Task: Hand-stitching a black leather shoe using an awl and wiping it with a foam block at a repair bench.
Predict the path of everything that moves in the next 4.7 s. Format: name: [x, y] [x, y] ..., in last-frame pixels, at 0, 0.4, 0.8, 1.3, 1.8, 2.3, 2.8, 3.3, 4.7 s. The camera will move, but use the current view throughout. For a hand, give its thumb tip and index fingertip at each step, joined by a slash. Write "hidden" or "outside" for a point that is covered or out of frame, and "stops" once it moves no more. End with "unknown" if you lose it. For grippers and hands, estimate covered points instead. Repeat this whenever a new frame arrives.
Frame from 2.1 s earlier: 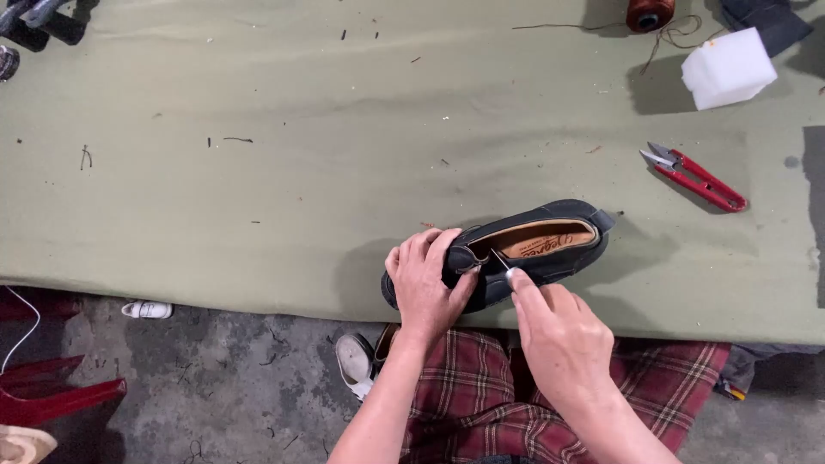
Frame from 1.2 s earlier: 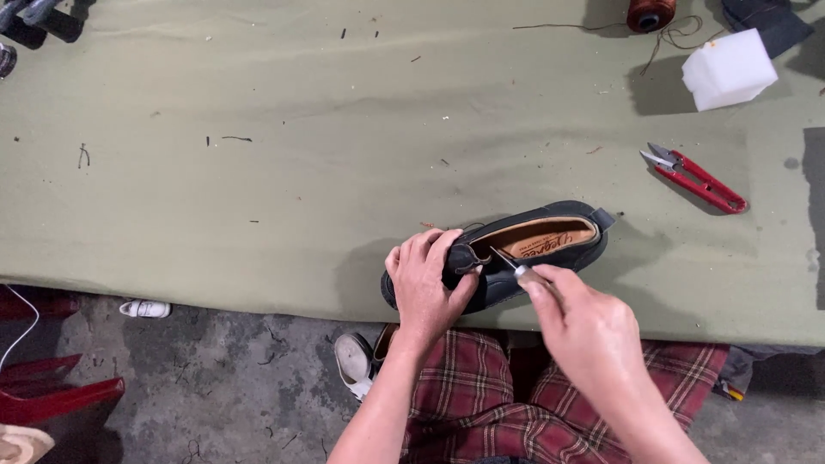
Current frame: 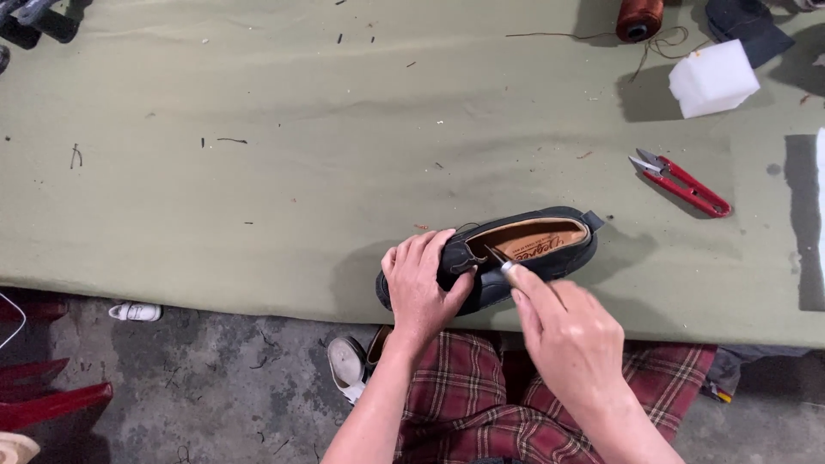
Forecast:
wooden-handled awl: [512, 269] [521, 267] [525, 265] [523, 286] [514, 299] [514, 296] [529, 286] [526, 296] [516, 288]
left hand: [469, 270]/[451, 234] [466, 270]/[451, 235] [465, 273]/[451, 235] [477, 274]/[456, 238] [478, 274]/[457, 243] [492, 272]/[461, 243] [481, 269]/[464, 242] [487, 268]/[467, 241] [482, 272]/[465, 241]
right hand: [521, 287]/[517, 266] [544, 287]/[533, 267] [551, 276]/[533, 261] [533, 309]/[543, 288] [517, 312]/[513, 292] [508, 319]/[517, 289] [532, 308]/[536, 278] [536, 322]/[534, 288] [522, 310]/[524, 285]

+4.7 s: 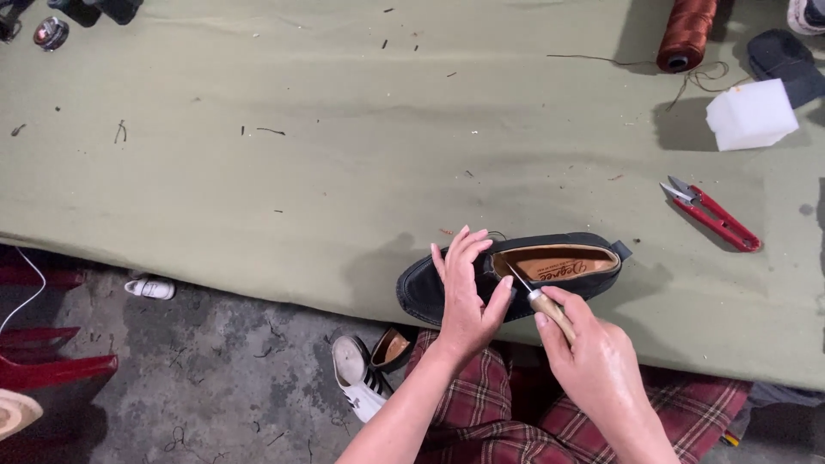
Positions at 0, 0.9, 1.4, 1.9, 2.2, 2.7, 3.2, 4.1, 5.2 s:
wooden-handled awl: [538, 299] [535, 294] [534, 293] [535, 296] [534, 292] [534, 286] [540, 292] [615, 263] [597, 287]
left hand: [507, 279]/[493, 247] [507, 276]/[487, 241] [507, 276]/[489, 242] [507, 277]/[489, 242] [508, 277]/[489, 242] [506, 277]/[487, 242] [505, 279]/[485, 243] [506, 271]/[490, 240] [496, 300]/[486, 275]
right hand: [542, 321]/[546, 297] [541, 316]/[543, 289] [539, 313]/[544, 287] [540, 319]/[544, 295] [539, 313]/[544, 288] [539, 303]/[543, 280] [544, 311]/[546, 286] [617, 275]/[601, 263] [560, 312]/[571, 272]

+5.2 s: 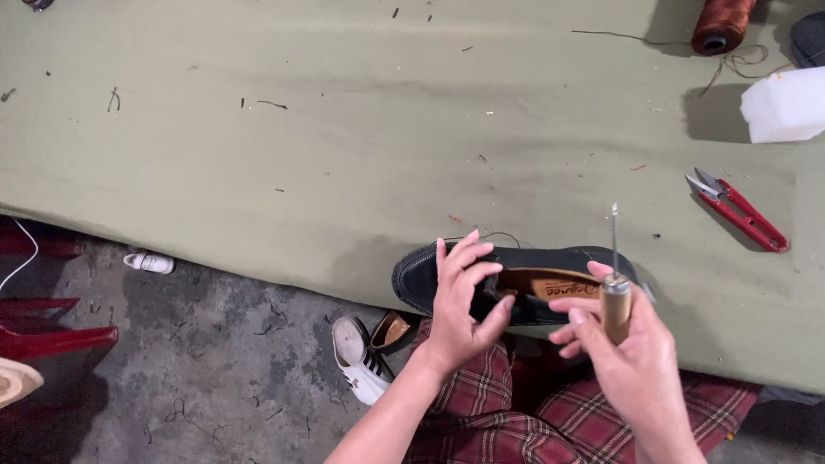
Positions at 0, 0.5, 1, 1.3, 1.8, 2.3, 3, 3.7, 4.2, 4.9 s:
black leather shoe: [518, 281] [513, 319] [534, 301] [539, 295] [540, 283] [541, 256] [540, 255] [540, 274] [539, 275] [538, 260]
wooden-handled awl: [616, 286] [588, 358] [666, 352] [663, 340] [667, 329] [666, 285] [653, 281] [641, 319] [643, 318] [647, 290]
left hand: [508, 296]/[498, 269] [504, 352]/[481, 343] [503, 335]/[514, 349] [526, 328]/[529, 340] [522, 277]/[536, 251] [531, 246]/[536, 213] [533, 271]/[545, 214] [526, 262]/[533, 256] [524, 257]/[526, 262] [512, 238]/[517, 239]
right hand: [575, 311]/[588, 269] [545, 359]/[553, 322] [604, 354]/[614, 332] [608, 337]/[619, 320] [612, 326]/[622, 301] [610, 294]/[617, 256] [600, 292]/[608, 251] [590, 322]/[598, 290] [591, 322]/[598, 291] [592, 303]/[603, 261]

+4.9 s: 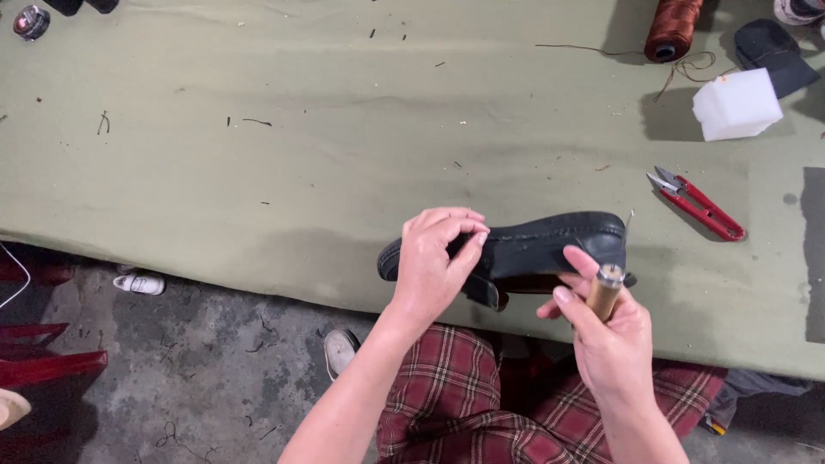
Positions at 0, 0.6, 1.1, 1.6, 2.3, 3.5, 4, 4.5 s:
black leather shoe: [507, 255] [502, 222] [500, 222] [504, 223] [501, 217] stops
wooden-handled awl: [608, 278] [593, 193] [579, 193] [625, 213] [553, 220] [539, 226] [531, 219] [526, 221]
left hand: [481, 234]/[486, 236] [485, 199]/[494, 189] [487, 208]/[487, 186] [486, 193]/[492, 184] [486, 198]/[487, 177] [464, 202]/[476, 183] stops
right hand: [559, 293]/[568, 253] [551, 223]/[567, 189] [535, 234]/[556, 189] [595, 243]/[614, 196] [558, 237]/[566, 218] [546, 240]/[555, 222] [536, 233]/[545, 217] [531, 236]/[542, 218]

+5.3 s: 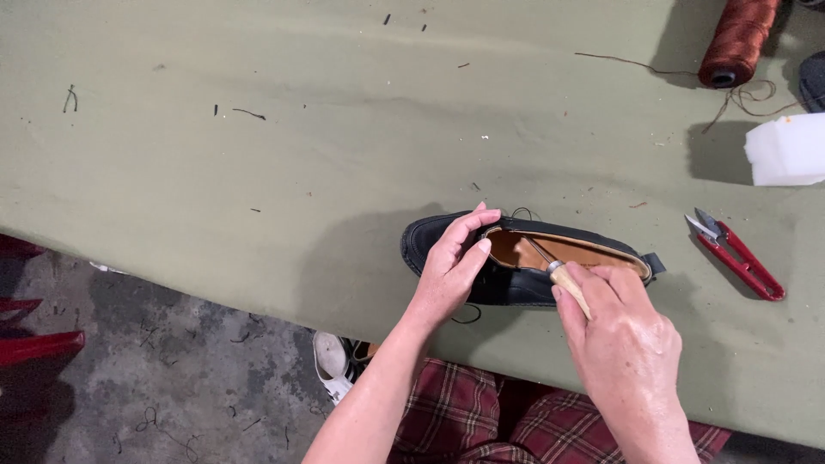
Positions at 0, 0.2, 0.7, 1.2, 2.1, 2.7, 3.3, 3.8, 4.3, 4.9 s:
black leather shoe: [526, 260] [526, 261] [525, 260] [524, 259] [524, 270] [532, 290] [543, 336] [543, 334] [542, 334] [542, 341]
wooden-handled awl: [558, 271] [553, 268] [541, 266] [535, 274] [532, 294] [546, 333] [562, 377] stops
left hand: [484, 241]/[499, 217] [484, 243]/[499, 217] [493, 245]/[506, 220] [483, 223]/[492, 204] [508, 254]/[495, 238] [512, 340]/[507, 270] [503, 362]/[537, 339] [507, 358]/[529, 342] [503, 355]/[526, 348] [506, 354]/[530, 350]
right hand: [564, 289]/[574, 270] [560, 285]/[571, 268] [537, 280]/[554, 264] [530, 287]/[550, 271] [535, 311]/[541, 285] [540, 354]/[568, 328] [554, 392]/[569, 359] stops

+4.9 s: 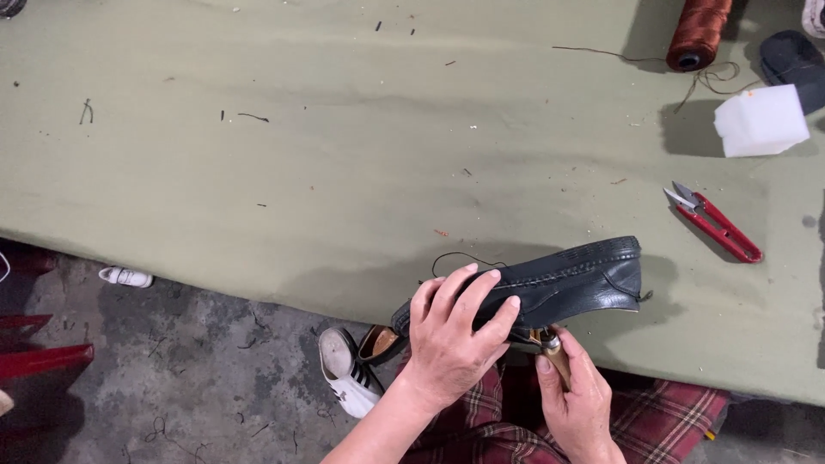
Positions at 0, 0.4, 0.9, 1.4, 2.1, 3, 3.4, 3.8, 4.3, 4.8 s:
black leather shoe: [523, 293] [524, 294] [526, 294] [521, 285] [512, 284] [522, 294] [527, 298] [531, 294] [528, 280] [528, 276]
wooden-handled awl: [552, 344] [558, 343] [560, 346] [562, 340] [573, 341] [672, 345] [680, 298] [662, 257] [648, 251] [648, 248]
left hand: [492, 308]/[513, 301] [499, 315]/[522, 302] [525, 319]/[534, 311] [523, 320]/[536, 310] [518, 308]/[523, 302] [520, 321]/[534, 320] [514, 320]/[532, 319] [533, 335]/[530, 303] [505, 268]/[521, 239] [518, 252]/[523, 261]
right hand: [545, 361]/[559, 329] [552, 362]/[568, 331] [553, 364]/[570, 335] [555, 364]/[574, 332] [564, 359]/[579, 328] [665, 362]/[685, 335] [675, 316]/[697, 294] [659, 278]/[677, 256] [645, 274]/[663, 252] [653, 279]/[668, 252]

